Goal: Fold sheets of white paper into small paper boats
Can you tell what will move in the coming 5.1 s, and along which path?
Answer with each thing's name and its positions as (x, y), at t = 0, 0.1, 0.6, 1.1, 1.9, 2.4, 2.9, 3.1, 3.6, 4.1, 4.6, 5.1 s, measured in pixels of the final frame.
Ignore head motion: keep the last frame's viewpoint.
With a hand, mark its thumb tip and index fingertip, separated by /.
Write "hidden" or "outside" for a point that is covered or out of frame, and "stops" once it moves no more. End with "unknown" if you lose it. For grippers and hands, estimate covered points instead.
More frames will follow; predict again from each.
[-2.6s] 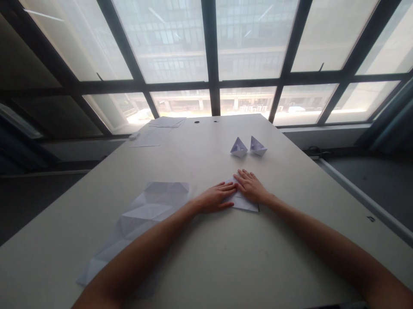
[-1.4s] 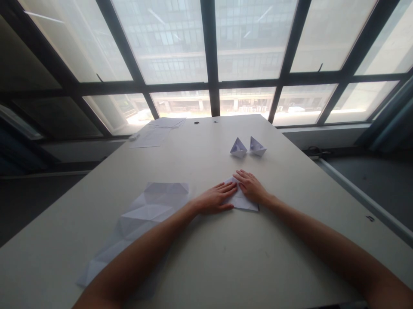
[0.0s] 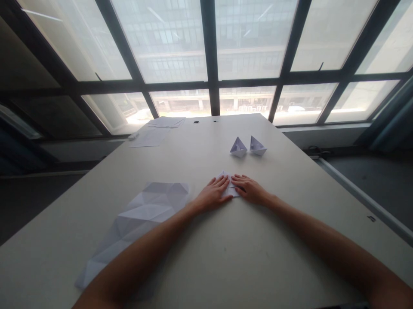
right hand: (236, 189)/(228, 181) (236, 190)/(228, 181) (233, 199)/(226, 181) (234, 196)/(227, 181) (244, 179)/(239, 179) (240, 185)/(234, 183) (232, 191)/(230, 178) stops

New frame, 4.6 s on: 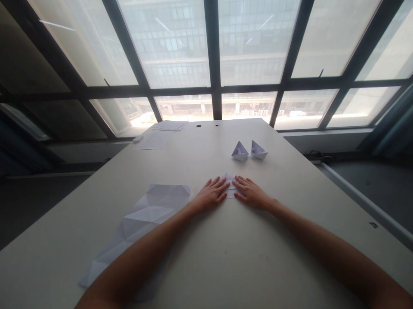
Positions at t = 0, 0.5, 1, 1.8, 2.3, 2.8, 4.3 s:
left hand: (227, 195)/(231, 183) (228, 197)/(231, 183) (229, 197)/(230, 183) (223, 189)/(227, 184) (220, 182)/(222, 180) (221, 192)/(225, 180) (230, 196)/(229, 182)
right hand: (235, 194)/(232, 181) (236, 196)/(232, 182) (236, 196)/(232, 182) (240, 186)/(234, 185) (243, 180)/(239, 180) (245, 189)/(238, 178) (236, 191)/(237, 178)

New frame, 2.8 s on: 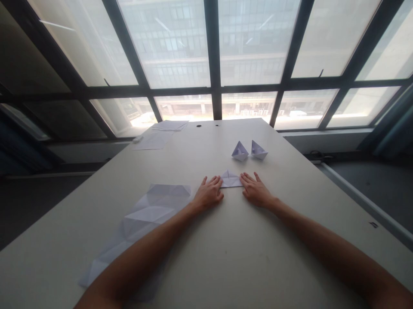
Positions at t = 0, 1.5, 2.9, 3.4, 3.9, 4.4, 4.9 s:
white folded paper: (230, 180) (232, 181) (230, 183) (231, 183) (232, 182) (229, 187) (231, 190)
left hand: (221, 192)/(225, 180) (230, 196)/(229, 181) (228, 193)/(230, 188) (223, 189)/(227, 188) (221, 182)/(227, 175) (217, 185)/(226, 178) (222, 191)/(233, 184)
right hand: (245, 189)/(238, 178) (236, 191)/(237, 178) (232, 200)/(224, 189) (237, 189)/(234, 185) (241, 180)/(247, 166) (243, 184)/(234, 181) (239, 192)/(229, 185)

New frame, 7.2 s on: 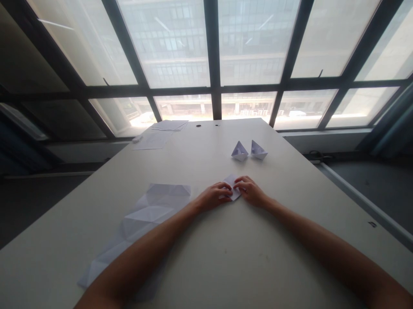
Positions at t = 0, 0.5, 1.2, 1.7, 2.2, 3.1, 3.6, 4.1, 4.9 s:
white folded paper: (233, 188) (233, 187) (232, 178) (234, 191) (235, 194) (238, 196) (237, 195) (237, 195) (234, 195)
left hand: (231, 200)/(235, 196) (229, 196)/(232, 197) (219, 181)/(219, 168) (224, 189)/(230, 187) (227, 196)/(234, 191) (231, 200)/(239, 191) (232, 201)/(239, 190) (232, 197)/(237, 190) (228, 191)/(231, 188)
right hand: (240, 189)/(233, 189) (239, 188)/(238, 176) (244, 180)/(243, 181) (248, 187)/(238, 188) (239, 189)/(236, 186) (242, 187)/(242, 189) (242, 186)/(241, 188) (241, 187)/(239, 188) (238, 189)/(234, 186)

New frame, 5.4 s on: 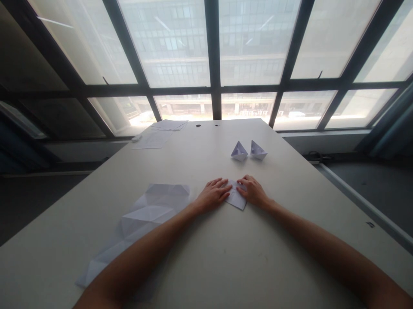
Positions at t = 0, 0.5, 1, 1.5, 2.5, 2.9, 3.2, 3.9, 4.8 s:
white folded paper: (235, 195) (234, 195) (233, 193) (232, 193) (231, 191) (232, 193) (231, 190) stops
left hand: (228, 194)/(232, 187) (227, 193)/(229, 183) (226, 190)/(226, 185) (226, 191)/(231, 185) (222, 194)/(232, 188) (231, 204)/(236, 187) (228, 194)/(227, 181) (225, 190)/(221, 180) (222, 188)/(220, 189)
right hand: (238, 188)/(237, 183) (237, 190)/(237, 184) (239, 187)/(236, 181) (238, 187)/(236, 190) (242, 190)/(232, 192) (239, 195)/(230, 191) (237, 192)/(233, 183) (237, 191)/(238, 180) (238, 188)/(239, 182)

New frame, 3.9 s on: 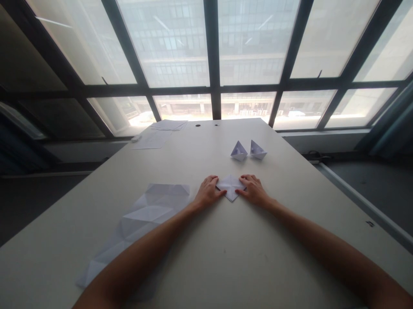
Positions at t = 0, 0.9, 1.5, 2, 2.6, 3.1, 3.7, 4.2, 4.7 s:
left hand: (225, 190)/(221, 180) (222, 188)/(220, 189) (223, 190)/(220, 183) (223, 191)/(218, 183) (224, 182)/(223, 182) (223, 183)/(225, 183) (225, 192)/(228, 183) (226, 187)/(228, 188) (224, 186)/(228, 182)
right hand: (237, 190)/(238, 180) (238, 188)/(239, 181) (237, 190)/(240, 183) (238, 190)/(243, 185) (239, 180)/(240, 183) (240, 182)/(237, 183) (240, 192)/(236, 189) (238, 185)/(237, 188) (240, 185)/(236, 181)

